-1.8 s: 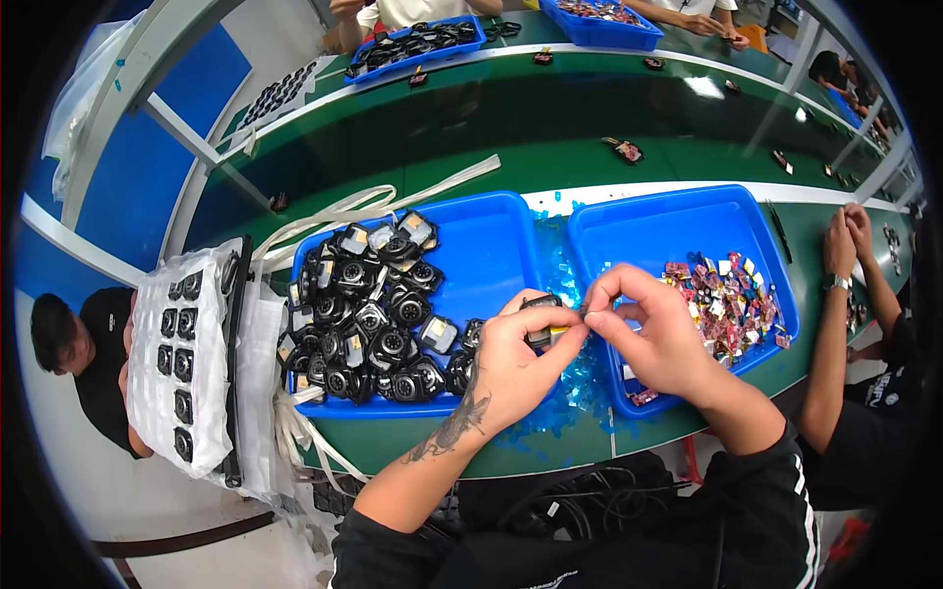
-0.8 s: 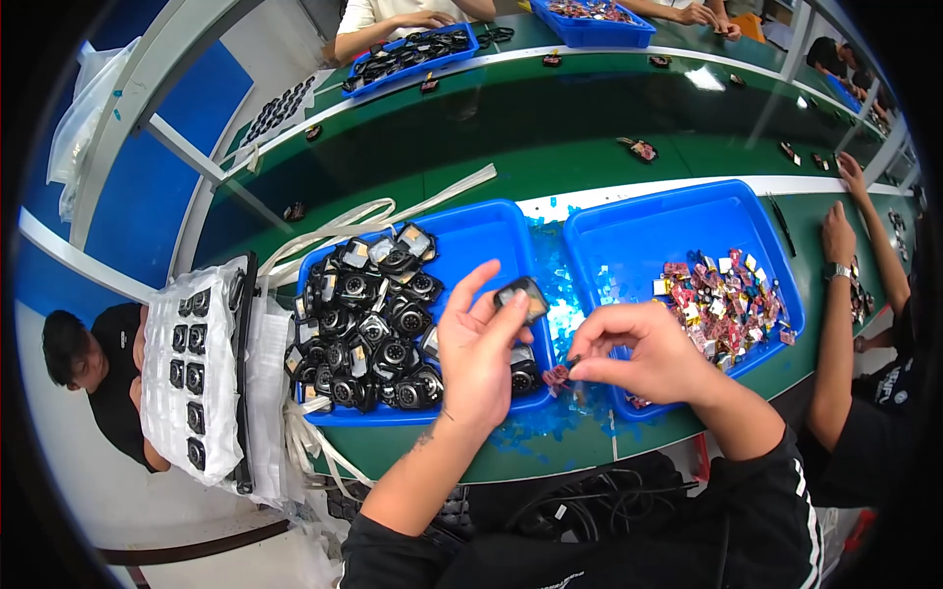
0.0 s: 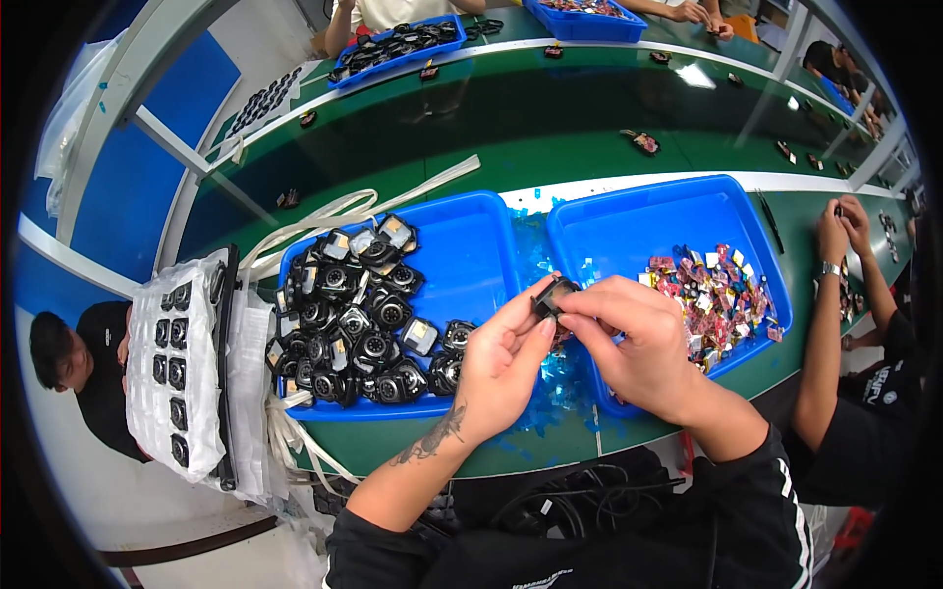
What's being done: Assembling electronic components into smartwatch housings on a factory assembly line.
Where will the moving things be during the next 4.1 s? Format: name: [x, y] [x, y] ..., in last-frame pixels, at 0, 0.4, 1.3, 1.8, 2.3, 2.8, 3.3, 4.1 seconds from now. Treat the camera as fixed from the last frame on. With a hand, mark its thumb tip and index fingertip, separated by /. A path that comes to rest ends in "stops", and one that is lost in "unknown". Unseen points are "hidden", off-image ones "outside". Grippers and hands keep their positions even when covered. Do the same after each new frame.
black smartwatch housing: [554, 297] [566, 302] [551, 298] [543, 297] [554, 298] [552, 308] [516, 157] [618, 134]
red circuit board with battery: [561, 333] [571, 348] [575, 330] [577, 321] [571, 314] [552, 317] [511, 162] [616, 132]
left hand: [550, 324]/[553, 277] [561, 337]/[560, 282] [536, 314]/[519, 254] [555, 330]/[560, 306] [562, 335]/[569, 293] [559, 332]/[564, 285] [552, 315]/[502, 248] [447, 278]/[359, 251]
right hand: [569, 320]/[567, 302] [571, 321]/[576, 310] [560, 347]/[564, 323] [596, 319]/[590, 307] [582, 316]/[589, 286] [572, 323]/[570, 273] [548, 167]/[546, 137] [428, 222]/[427, 209]

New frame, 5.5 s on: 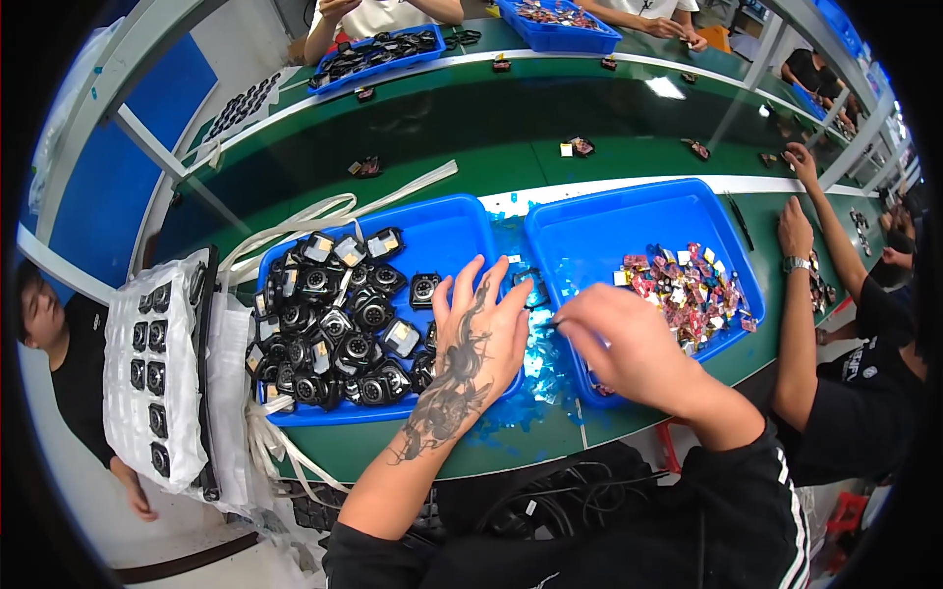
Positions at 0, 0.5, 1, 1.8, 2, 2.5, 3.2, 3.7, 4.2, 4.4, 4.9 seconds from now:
black smartwatch housing: hidden [607, 282] [626, 279] [574, 262] [571, 262] [547, 255] [533, 234] [537, 249] [562, 258] [573, 262] [578, 232]
black watch bezel frame: [530, 289] [529, 295] [529, 264] [568, 259] [565, 259] [545, 255] [532, 232] [537, 249] [562, 258] [573, 262] [578, 232]
left hand: [522, 320]/[525, 283] [530, 315]/[524, 304] [504, 267]/[536, 256] [556, 268]/[571, 239] [555, 271]/[566, 232] [536, 264]/[541, 245] [500, 257]/[496, 213] [532, 259]/[548, 229] [529, 280]/[515, 299] [514, 235]/[544, 275] [572, 254]/[568, 225]
right hand: [572, 335]/[571, 327] [620, 295]/[622, 286] [619, 284]/[605, 255] [589, 262]/[584, 241] [586, 258]/[583, 234] [549, 268]/[551, 235] [555, 233]/[556, 227] [557, 226]/[533, 222] [559, 242]/[554, 254] [592, 222]/[585, 233] [601, 230]/[583, 203]

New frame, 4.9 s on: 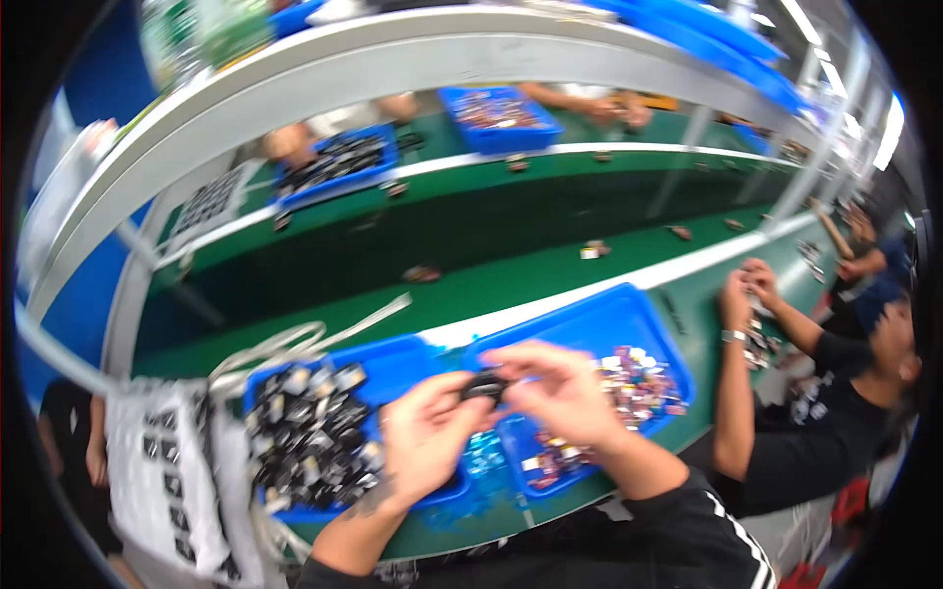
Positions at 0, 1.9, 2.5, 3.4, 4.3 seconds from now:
black smartwatch housing: [483, 387] [497, 406] [453, 383] stops
black watch bezel frame: [483, 387] [497, 406] [453, 383] stops
red circuit board with battery: hidden hidden hidden [551, 392] [494, 406]
left hand: [480, 406]/[477, 378] [481, 393]/[517, 410] [449, 373]/[465, 365] [497, 407]/[495, 382] [487, 401]/[486, 395]
right hand: [501, 386]/[485, 365] [499, 397]/[485, 383] [572, 399]/[574, 390] [562, 374]/[573, 365] [516, 400]/[522, 386]

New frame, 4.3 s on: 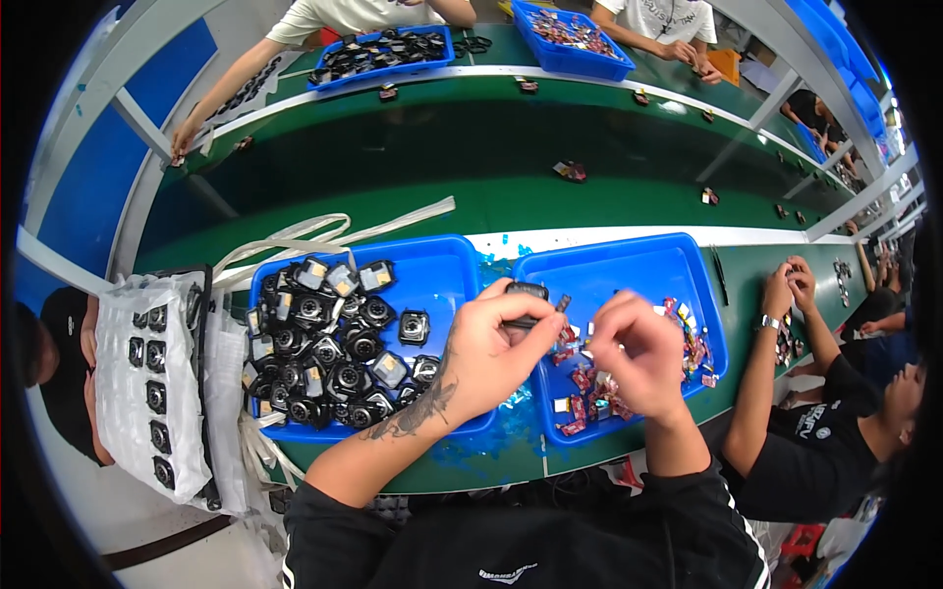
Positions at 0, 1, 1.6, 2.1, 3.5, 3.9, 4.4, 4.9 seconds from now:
black smartwatch housing: [526, 302] [559, 333] [546, 284] [591, 301] [596, 300] [596, 341] [600, 348] [590, 339]
black watch bezel frame: [526, 302] [559, 333] [546, 284] [591, 301] [596, 300] [596, 341] [600, 348] [590, 339]
red circuit board with battery: [566, 333] [577, 349] [592, 341] [606, 334] [607, 337] [621, 357] [625, 370] [606, 354]
left hand: [560, 325]/[560, 318] [535, 333]/[547, 296] [491, 285]/[503, 266] [550, 328]/[563, 285] [545, 335]/[575, 303] [553, 355]/[568, 344] [559, 375]/[566, 362] [562, 366]/[568, 354]
right hand: [589, 332]/[602, 318] [553, 349]/[556, 337] [545, 328]/[546, 314] [580, 324]/[583, 311] [580, 342]/[591, 336] [601, 351]/[596, 337] [597, 353]/[601, 361] [585, 363]/[593, 342]

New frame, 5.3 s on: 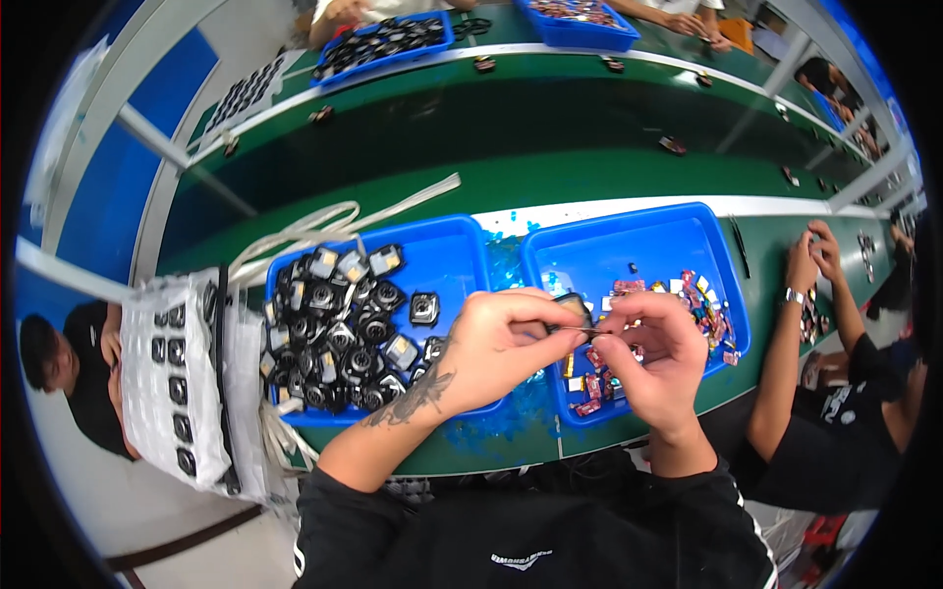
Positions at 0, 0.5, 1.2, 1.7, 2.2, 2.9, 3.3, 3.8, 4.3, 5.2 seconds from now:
black smartwatch housing: [570, 312] [558, 305] [570, 309] [542, 270] [681, 160] stops
black watch bezel frame: [570, 312] [558, 305] [570, 309] [542, 270] [681, 160] stops
red circuit board with battery: [584, 330] [566, 319] [575, 326] [547, 285] [678, 159] stops
black smartwatch housing: [424, 308] [424, 308] [424, 308] [424, 308] [458, 301] [528, 288] [539, 293] [524, 293] [512, 295] [555, 278]
black watch bezel frame: [424, 308] [424, 308] [424, 308] [424, 308] [458, 301] [529, 288] [539, 293] [523, 294] [511, 295] [557, 278]
red circuit board with battery: hidden hidden hidden hidden hidden [588, 329] [581, 332] [568, 324] [559, 327] [568, 335]
left hand: [572, 343]/[582, 321] [569, 331]/[589, 294] [574, 333]/[592, 276] [541, 301]/[545, 242] [434, 325]/[423, 272] [539, 292]/[553, 271] [569, 331]/[568, 316] [553, 315]/[552, 305] [548, 308]/[542, 310] [551, 312]/[552, 251]
right hand: [599, 340]/[608, 314] [597, 322]/[618, 280] [600, 323]/[622, 267] [572, 268]/[579, 216] [605, 161]/[616, 148] [613, 293]/[619, 281] [581, 311]/[593, 302] [574, 297]/[585, 295] [562, 297]/[552, 284] [564, 304]/[561, 291]

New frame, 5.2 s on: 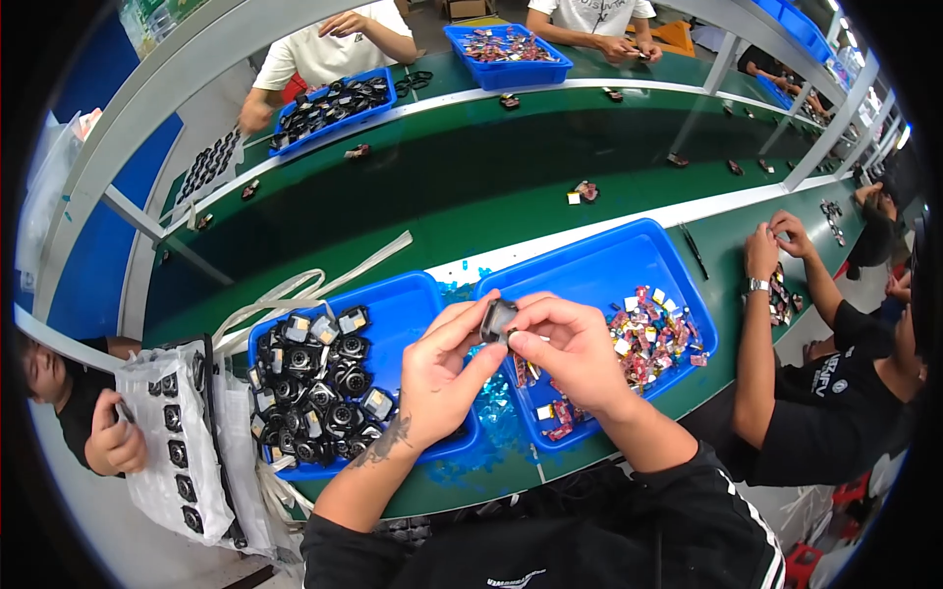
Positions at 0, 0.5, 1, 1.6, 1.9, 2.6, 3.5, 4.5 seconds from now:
black smartwatch housing: [500, 320] [503, 321] [508, 325] [515, 305] [515, 305] [533, 303] [458, 365] hidden
black watch bezel frame: [500, 320] [504, 321] [509, 325] [456, 330] [439, 329] [444, 330] [462, 364] hidden
red circuit board with battery: [522, 368] [531, 362] [536, 342] hidden hidden hidden hidden hidden
left hand: [502, 350]/[496, 295] [492, 338]/[496, 298] [494, 329]/[509, 304] [443, 312]/[469, 299] [402, 301]/[448, 300] [408, 303]/[458, 298] [428, 367]/[471, 335] [503, 352]/[505, 391]
right hand: [514, 340]/[510, 329] [526, 334]/[520, 316] [555, 321]/[554, 306] [609, 307]/[606, 297] [606, 309]/[599, 298] [541, 310]/[532, 296] [474, 375]/[485, 352] [524, 410]/[503, 396]

